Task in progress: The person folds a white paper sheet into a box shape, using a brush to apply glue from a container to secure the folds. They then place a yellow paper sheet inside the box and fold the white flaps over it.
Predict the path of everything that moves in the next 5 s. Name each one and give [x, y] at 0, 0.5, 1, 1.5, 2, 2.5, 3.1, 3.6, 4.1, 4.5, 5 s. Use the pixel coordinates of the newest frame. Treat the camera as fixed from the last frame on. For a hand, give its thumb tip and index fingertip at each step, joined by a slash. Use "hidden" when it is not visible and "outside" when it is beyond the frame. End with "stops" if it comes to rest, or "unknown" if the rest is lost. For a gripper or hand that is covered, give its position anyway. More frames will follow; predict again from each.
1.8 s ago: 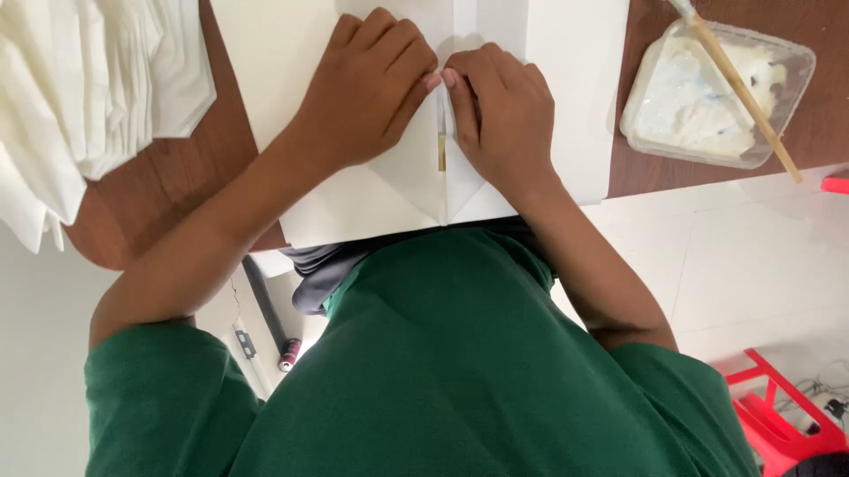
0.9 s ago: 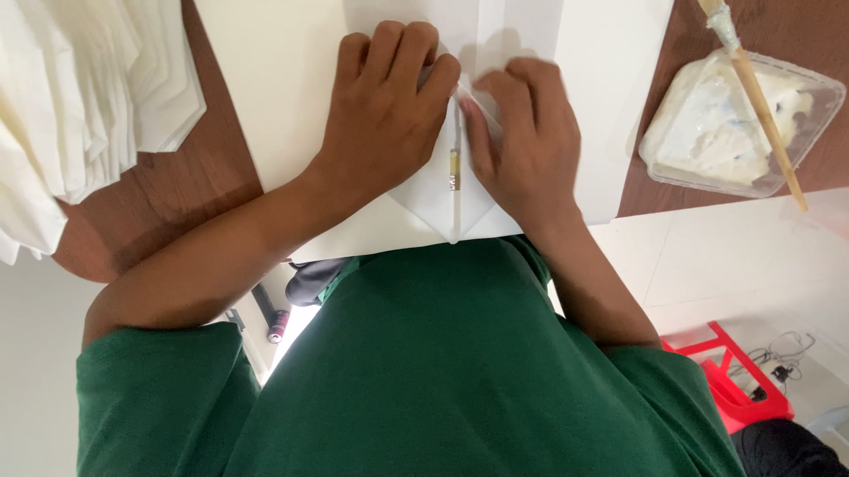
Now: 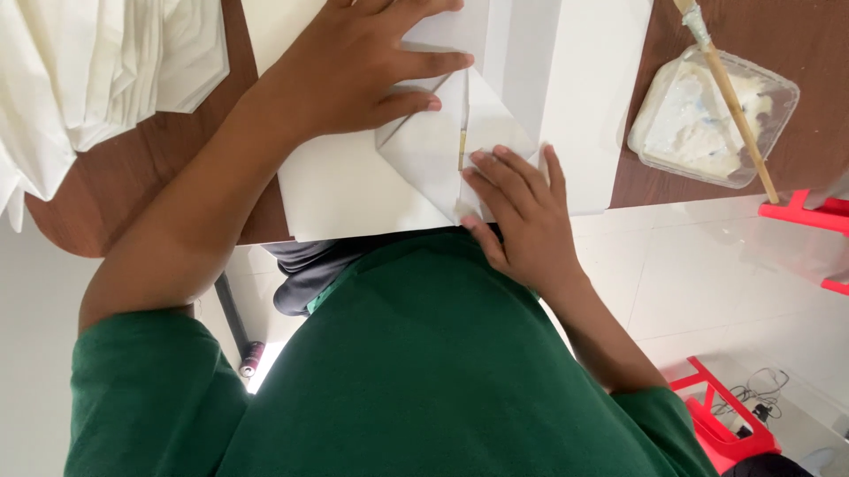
left hand: [438, 97]/[460, 61] [428, 124]/[454, 57] [431, 114]/[423, 99] [428, 107]/[413, 107] [421, 111]/[412, 103] [426, 105]/[401, 99] [441, 126]/[415, 112] [435, 112]/[415, 114] [423, 118]/[416, 104] stops
right hand: [464, 214]/[467, 173] [473, 188]/[466, 170] [467, 209]/[482, 168] [485, 103]/[499, 102] [503, 106]/[509, 98] [489, 102]/[509, 99] [506, 108]/[505, 120] [455, 109]/[499, 105] [462, 115]/[466, 125] [485, 102]/[482, 122] [477, 114]/[476, 131]

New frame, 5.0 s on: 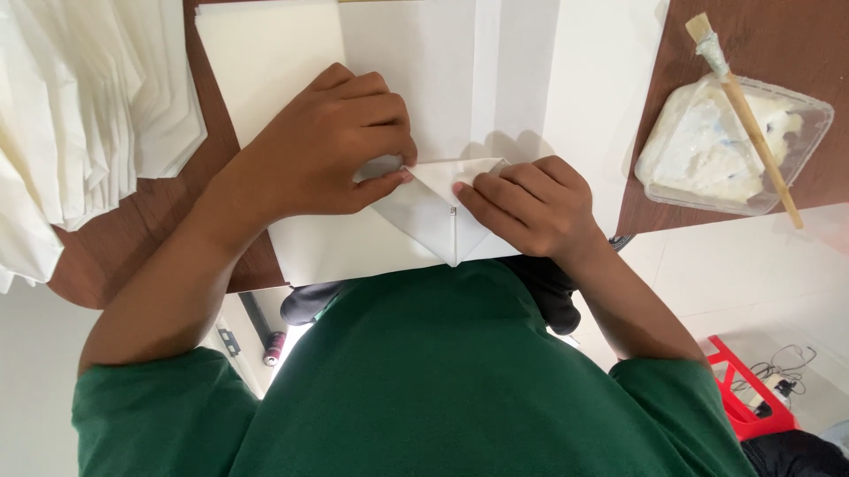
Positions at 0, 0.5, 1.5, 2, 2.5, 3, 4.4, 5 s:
left hand: [411, 169]/[400, 161] [408, 166]/[393, 164] [444, 183]/[395, 156] [443, 196]/[403, 156] [443, 122]/[446, 120] [444, 150]/[446, 109] [418, 238]/[420, 230] [414, 227]/[417, 232]
right hand: [468, 170]/[468, 189] [466, 191]/[460, 199] [459, 165]/[479, 133] [454, 201]/[464, 154] [500, 139]/[492, 139] [500, 137]/[467, 129] [473, 240]/[483, 249] [498, 214]/[490, 214]

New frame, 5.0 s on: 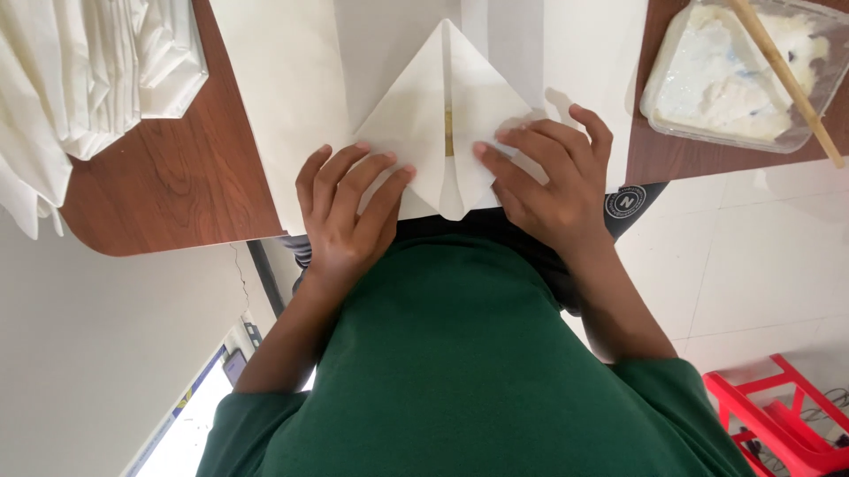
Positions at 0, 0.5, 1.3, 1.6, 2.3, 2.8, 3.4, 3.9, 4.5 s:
left hand: [406, 169]/[407, 171] [411, 147]/[414, 157] [438, 200]/[435, 169] [421, 175]/[418, 172] [408, 162]/[407, 168] [419, 166]/[411, 173] [436, 174]/[428, 181] [430, 159]/[422, 165] [412, 151]/[400, 157]
right hand: [489, 150]/[481, 149] [483, 145]/[475, 152] [471, 176]/[466, 190] [474, 169]/[475, 176] [477, 159]/[479, 161] [468, 163]/[467, 174] [474, 167]/[467, 176] [468, 161]/[469, 167] [468, 140]/[476, 146]

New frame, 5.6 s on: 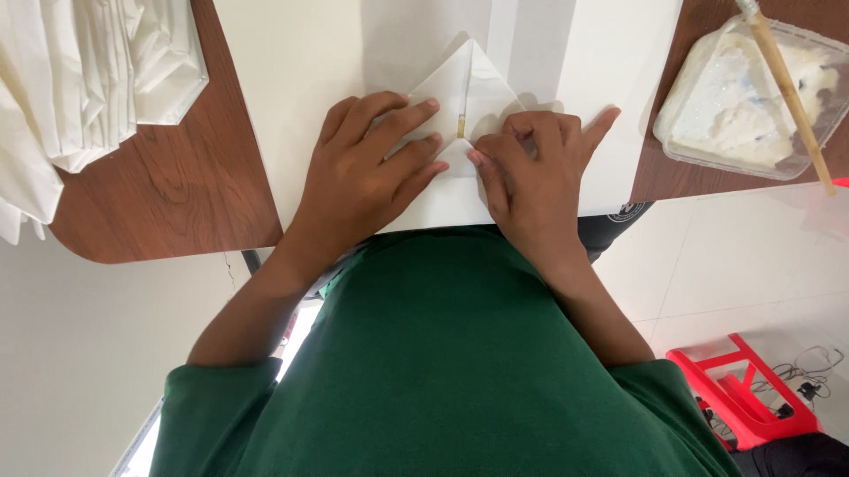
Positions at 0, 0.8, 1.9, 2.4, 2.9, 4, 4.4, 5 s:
white folded paper sheet: [466, 64] [466, 62] [463, 64] [460, 64] [456, 77] [440, 51] [460, 36] [459, 35]
wooden-handled glue brush: [783, 80] [783, 80] [783, 80] [783, 80] [783, 80] [800, 49] [820, 254] [757, 284]
left hand: [448, 155]/[434, 139] [435, 168]/[441, 142] [435, 167]/[451, 142] [395, 128]/[453, 137] [453, 200]/[447, 133] [418, 184]/[419, 170] [560, 177]/[550, 183] [716, 166]/[828, 13]
right hand: [477, 143]/[482, 150] [470, 148]/[475, 157] [478, 162]/[517, 112] [486, 166]/[511, 120] [453, 202]/[509, 119] outside outside [840, 217]/[814, 199]

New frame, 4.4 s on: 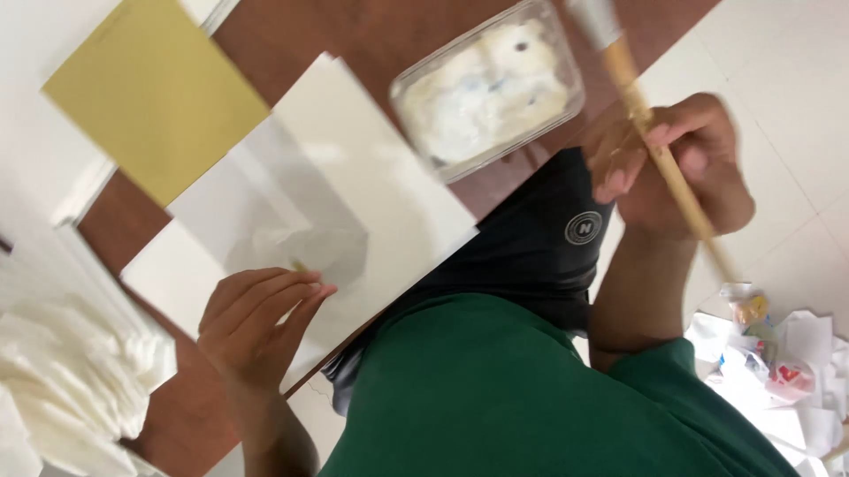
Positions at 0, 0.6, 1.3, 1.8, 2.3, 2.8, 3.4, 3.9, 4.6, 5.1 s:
white folded paper sheet: [269, 219] [268, 219] [268, 219] [268, 219] [268, 219] [280, 228] [303, 220] stops
wooden-handled glue brush: [657, 146] [660, 187] [625, 203] [681, 161] [666, 108] [489, 177] [422, 257] [424, 247] [426, 266] [424, 242]
left hand: [332, 276]/[314, 292] [491, 158]/[411, 54] [501, 163]/[436, 84] [500, 157]/[431, 75] [408, 378]/[369, 308] [270, 242]/[242, 232] [278, 218]/[263, 233] [277, 216]/[261, 235] [270, 212]/[264, 235] [275, 210]/[255, 243]
right hand: [688, 154]/[656, 148] [606, 124]/[592, 118] [599, 147]/[587, 151] [657, 115]/[657, 133] [645, 119]/[624, 120] [402, 219]/[415, 207] [320, 287]/[338, 259] [321, 282]/[337, 264] [326, 289]/[348, 265] [328, 275]/[333, 260]

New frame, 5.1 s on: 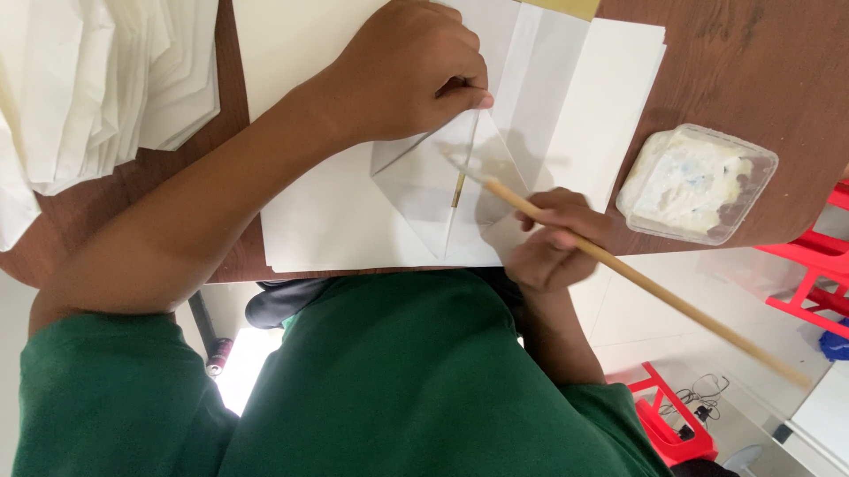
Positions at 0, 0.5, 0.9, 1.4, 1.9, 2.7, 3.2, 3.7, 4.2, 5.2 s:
white folded paper sheet: [474, 122] [473, 120] [473, 120] [469, 122] [466, 122] [461, 123] [462, 124] [462, 123] [463, 122] [578, 138]
wooden-handled glue brush: [600, 256] [615, 267] [648, 242] [649, 241] [651, 251] [654, 265] [567, 286] [598, 263] [568, 285] [653, 299]
left hand: [487, 98]/[438, 106] [489, 96]/[463, 104] [488, 96]/[461, 105] [489, 102]/[458, 110] [488, 100]/[462, 105] [487, 103]/[468, 101] [487, 100]/[470, 102] [486, 100]/[466, 102] [486, 99]/[467, 102] [611, 247]/[613, 261]
right hand: [568, 235]/[543, 212] [578, 243]/[560, 218] [609, 223]/[593, 202] [601, 202]/[590, 192] [575, 189]/[572, 197] [576, 189]/[564, 202] [509, 240]/[499, 227] [535, 212]/[522, 198] [533, 233]/[523, 221] [604, 276]/[620, 262]

